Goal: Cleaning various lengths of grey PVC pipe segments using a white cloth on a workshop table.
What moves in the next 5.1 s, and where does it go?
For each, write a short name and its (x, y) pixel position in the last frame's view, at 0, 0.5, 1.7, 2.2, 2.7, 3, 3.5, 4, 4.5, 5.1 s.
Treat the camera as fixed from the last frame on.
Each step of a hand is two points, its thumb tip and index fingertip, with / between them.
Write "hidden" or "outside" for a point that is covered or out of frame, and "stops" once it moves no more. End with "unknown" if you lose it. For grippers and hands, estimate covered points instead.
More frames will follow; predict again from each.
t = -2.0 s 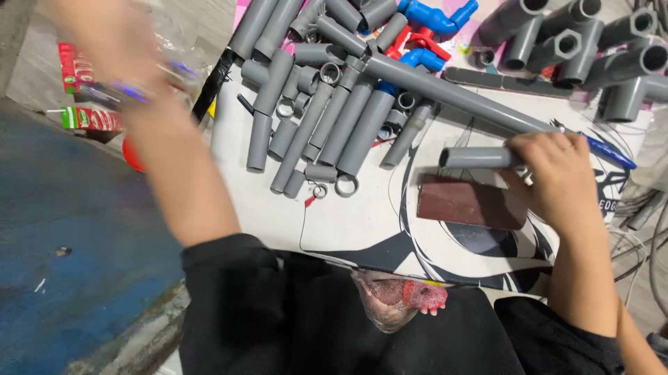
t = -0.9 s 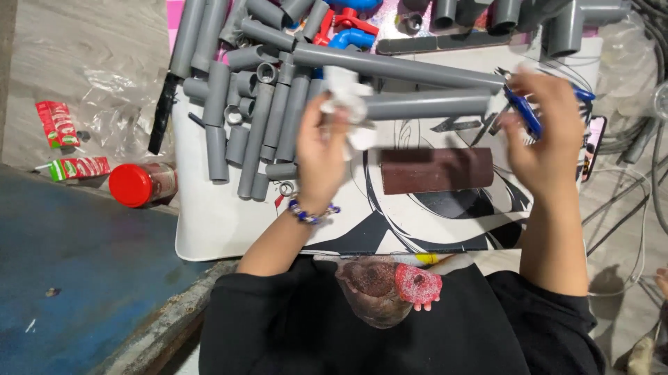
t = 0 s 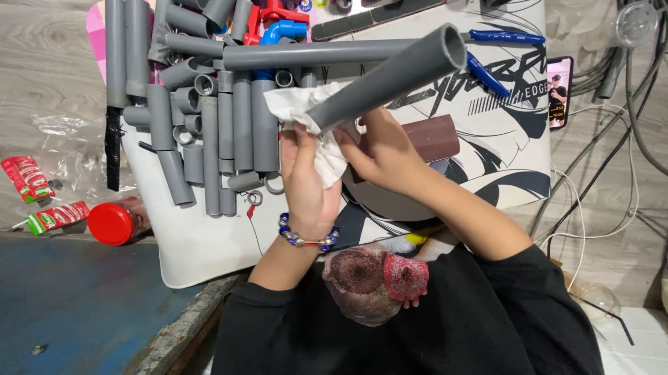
short grey PVC pipe: (383, 83) (215, 70) (20, 255) (6, 243) (95, 204) (299, 139) (369, 178) (382, 173) (350, 158) (347, 151)
white cloth: (313, 129) (211, 141) (93, 275) (78, 272) (120, 246) (259, 180) (323, 142) (320, 151) (256, 171) (337, 169)
reddish-brown sandpaper: (420, 141) (406, 147) hidden hidden (265, 21) (388, 103) stops
blue-handled cutters: (488, 55) (488, 55) (488, 55) (488, 55) (488, 55) (488, 55) (488, 55) (488, 55) (488, 55) (486, 35)
left hand: (299, 127)/(301, 106) (195, 141)/(190, 120) (68, 299)/(65, 280) (47, 286)/(45, 265) (99, 258)/(96, 228) (249, 182)/(244, 167) (320, 159)/(328, 151) (322, 166)/(317, 153) (236, 180)/(236, 171) (334, 176)/(335, 157)
right hand: (340, 131)/(344, 120) (443, 136)/(465, 135) unknown

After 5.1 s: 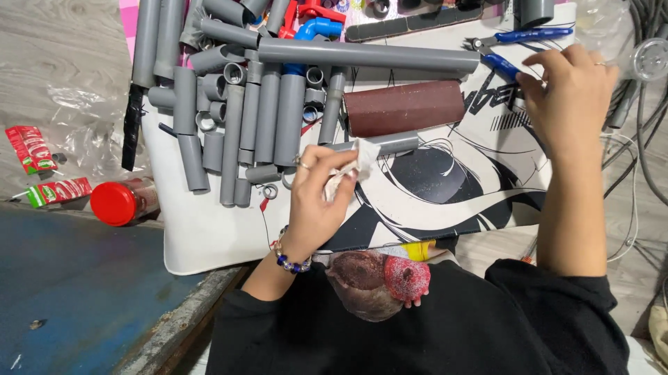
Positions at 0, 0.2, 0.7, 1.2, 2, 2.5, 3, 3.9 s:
short grey PVC pipe: (371, 147) (371, 147) (368, 145) (328, 142) (329, 132) (325, 129) (326, 128) (328, 124)
white cloth: (353, 167) (397, 159) (369, 204) (499, 170) (465, 169) (514, 163) (575, 152) hidden
left hand: (349, 173)/(352, 155) (394, 164)/(383, 156) (356, 153)/(362, 142) (319, 161)/(317, 143) (315, 155)/(310, 138) (313, 152)/(305, 135) (313, 151)/(305, 134) (318, 148)/(309, 132)
right hand: (522, 76)/(530, 63) (415, 191)/(418, 127) (389, 200)/(376, 196) (512, 180)/(493, 154) (477, 189)/(455, 177) (492, 177)/(491, 169) (574, 167)/(575, 157) (544, 145)/(573, 148)

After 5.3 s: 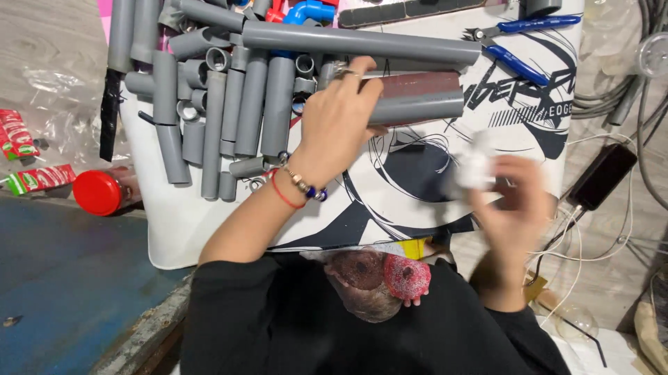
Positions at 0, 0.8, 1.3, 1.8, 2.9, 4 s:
short grey PVC pipe: (397, 108) (319, 22) (310, 23) (279, 15) (291, 22) (292, 21)
white cloth: (472, 169) (505, 118) (484, 113) (542, 93) (394, 119) (573, 88)
reddish-brown sandpaper: (407, 87) hidden hidden (324, 11) (336, 16) (339, 17)
left hand: (368, 132)/(369, 98) (339, 38)/(294, 19) (331, 31)/(285, 15) (316, 16)/outside (332, 18)/outside (331, 20)/outside
right hand: (470, 178)/(490, 173) (507, 139)/(496, 129) (491, 132)/(475, 123) (539, 120)/(529, 113) (398, 117)/(395, 124) (578, 101)/(576, 96)

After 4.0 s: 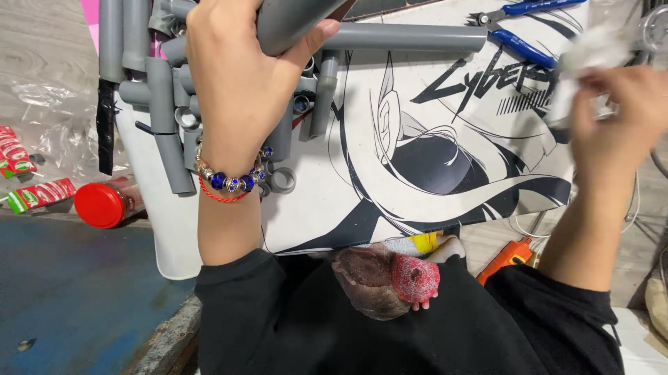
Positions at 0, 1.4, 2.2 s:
white cloth: (584, 68) hidden (493, 126)

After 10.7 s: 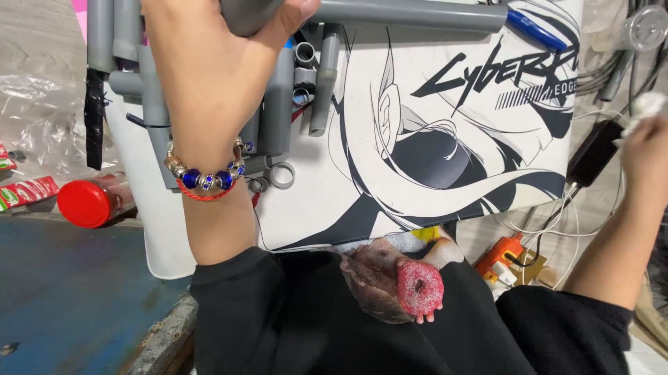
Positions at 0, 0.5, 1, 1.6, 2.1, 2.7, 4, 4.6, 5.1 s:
short grey PVC pipe: hidden hidden (326, 19) (436, 97) (408, 77) (399, 107) (452, 151) (430, 141) (392, 100)
white cloth: (645, 111) (425, 60) (461, 99) (495, 134) (656, 126) hidden (495, 135) (574, 134) hidden
reddish-brown sandpaper: hidden hidden hidden (445, 69) (440, 84) stops
right hand: (649, 116)/(639, 129) (421, 94)/(406, 74) (627, 133)/(639, 76) (510, 160)/(482, 153) outside (613, 126)/(583, 108) (520, 105)/(499, 114) (629, 112)/(589, 110) (548, 200)/(550, 208)

